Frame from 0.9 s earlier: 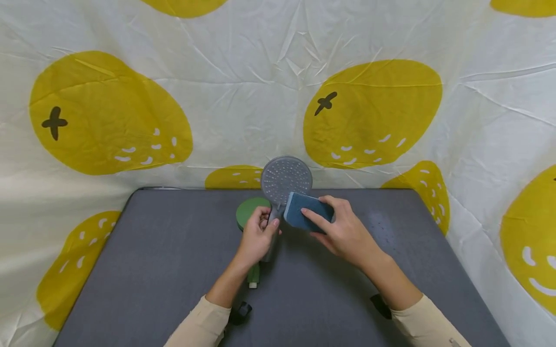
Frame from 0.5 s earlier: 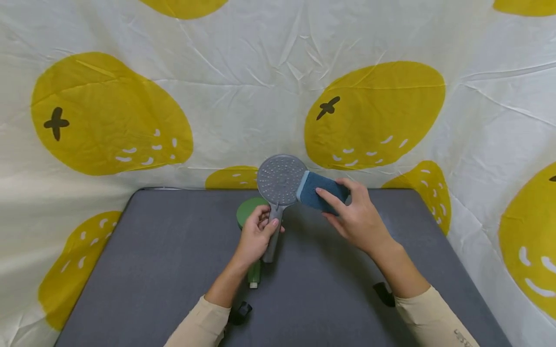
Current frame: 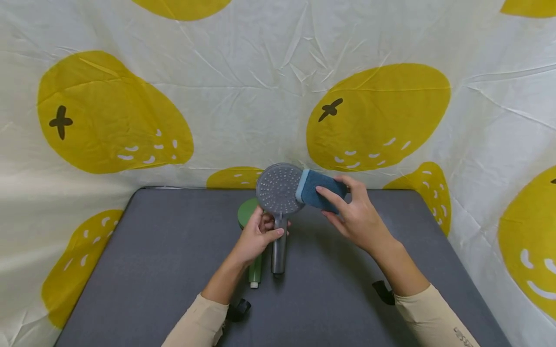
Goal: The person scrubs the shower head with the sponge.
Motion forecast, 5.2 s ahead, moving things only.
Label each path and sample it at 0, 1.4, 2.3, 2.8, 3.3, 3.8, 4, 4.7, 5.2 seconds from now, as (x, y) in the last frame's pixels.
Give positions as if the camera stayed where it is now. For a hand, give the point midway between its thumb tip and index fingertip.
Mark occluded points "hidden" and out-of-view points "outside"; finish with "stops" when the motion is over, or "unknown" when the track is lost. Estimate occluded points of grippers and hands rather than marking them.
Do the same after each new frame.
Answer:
gray shower head: (281, 202) (275, 206) (280, 204) (283, 192) (286, 180) (285, 176) (283, 175) (279, 174) (279, 177)
blue sponge: (321, 192) (346, 206) (333, 211) (322, 201) (301, 203) (299, 207) (297, 222) (294, 214) (288, 220)
left hand: (286, 215) (278, 209) (278, 201) (280, 185) (283, 174) (283, 168) (281, 167) (280, 168) (279, 171)
right hand: (327, 203) (354, 215) (342, 222) (330, 211) (311, 211) (309, 215) (308, 230) (305, 221) (300, 227)

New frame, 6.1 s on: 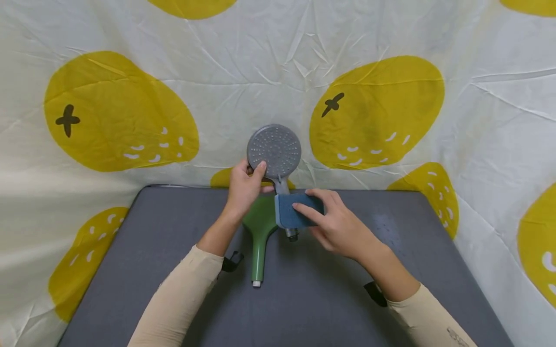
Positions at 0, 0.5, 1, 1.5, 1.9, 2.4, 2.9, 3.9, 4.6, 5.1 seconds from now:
gray shower head: (277, 167) (274, 166) (268, 165) (272, 165) (273, 169) (265, 165) (270, 163) (267, 168) (262, 166) (260, 166)
blue sponge: (298, 210) (303, 191) (302, 229) (300, 209) (303, 195) (307, 227) (303, 216) stops
left hand: (271, 160) (267, 158) (257, 156) (260, 157) (260, 161) (251, 156) (257, 155) (253, 157) (264, 157) (265, 154)
right hand: (307, 219) (313, 199) (314, 233) (313, 214) (314, 200) (318, 230) (314, 220) (317, 222) (312, 223) (312, 224)

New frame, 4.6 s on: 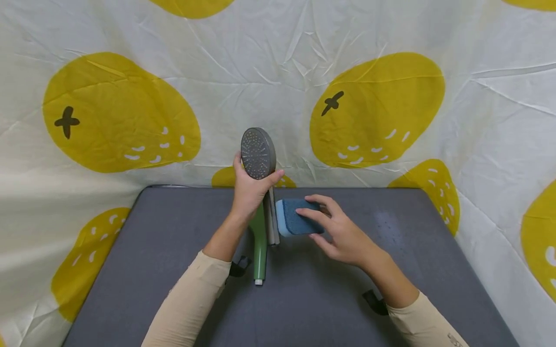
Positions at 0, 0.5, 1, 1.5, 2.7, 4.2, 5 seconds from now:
gray shower head: (261, 168) (260, 167) (265, 170) (265, 170) (269, 168) (274, 168) (267, 163)
blue sponge: (298, 218) (301, 219) (311, 217) (318, 210) (290, 200) (300, 194) (298, 207)
right hand: (310, 225) (310, 227) (321, 221) (327, 215) (302, 204) (311, 197) (310, 211)

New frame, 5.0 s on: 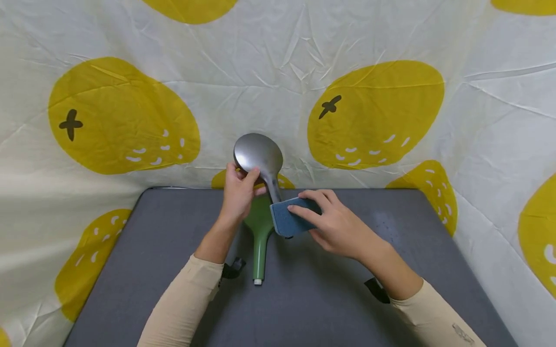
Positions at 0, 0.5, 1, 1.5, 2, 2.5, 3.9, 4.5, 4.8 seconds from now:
gray shower head: (265, 170) (267, 175) (261, 173) (265, 173) (259, 177) (256, 174) (253, 170) (257, 170) (258, 170)
blue sponge: (295, 216) (295, 200) (295, 236) (290, 218) (288, 227) (293, 232) (300, 216) stops
left hand: (258, 165) (260, 169) (253, 166) (257, 168) (248, 171) (244, 168) (242, 166) (247, 167) (247, 166)
right hand: (306, 220) (304, 205) (307, 240) (300, 222) (298, 232) (303, 237) (312, 225) stops

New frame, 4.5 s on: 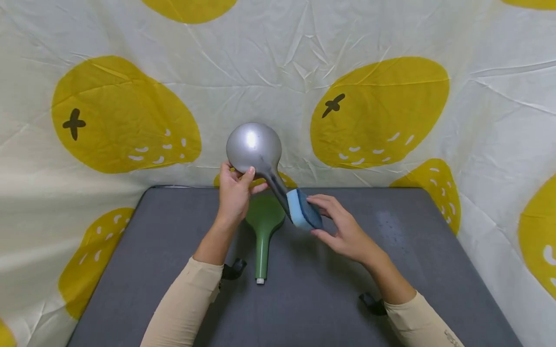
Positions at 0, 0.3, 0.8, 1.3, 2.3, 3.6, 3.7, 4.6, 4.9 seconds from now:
gray shower head: (261, 165) (262, 165) (264, 167) (257, 169) (251, 164) (277, 189) (280, 192) (303, 225) (307, 228)
blue sponge: (304, 210) (304, 211) (308, 219) (306, 219) (305, 227) (339, 207) (341, 207) (355, 215) (353, 216)
left hand: (252, 162) (251, 162) (252, 164) (248, 163) (239, 162) (269, 182) (272, 185) (300, 215) (304, 220)
right hand: (314, 218) (315, 218) (320, 223) (315, 227) (317, 236) (349, 216) (352, 216) (365, 223) (364, 224)

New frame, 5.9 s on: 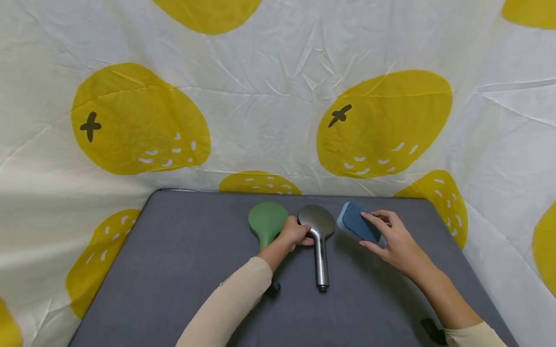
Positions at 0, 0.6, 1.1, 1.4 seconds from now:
left hand: (313, 225) (309, 221) (301, 215) (286, 215)
right hand: (369, 231) (367, 233) (364, 230) (356, 226)

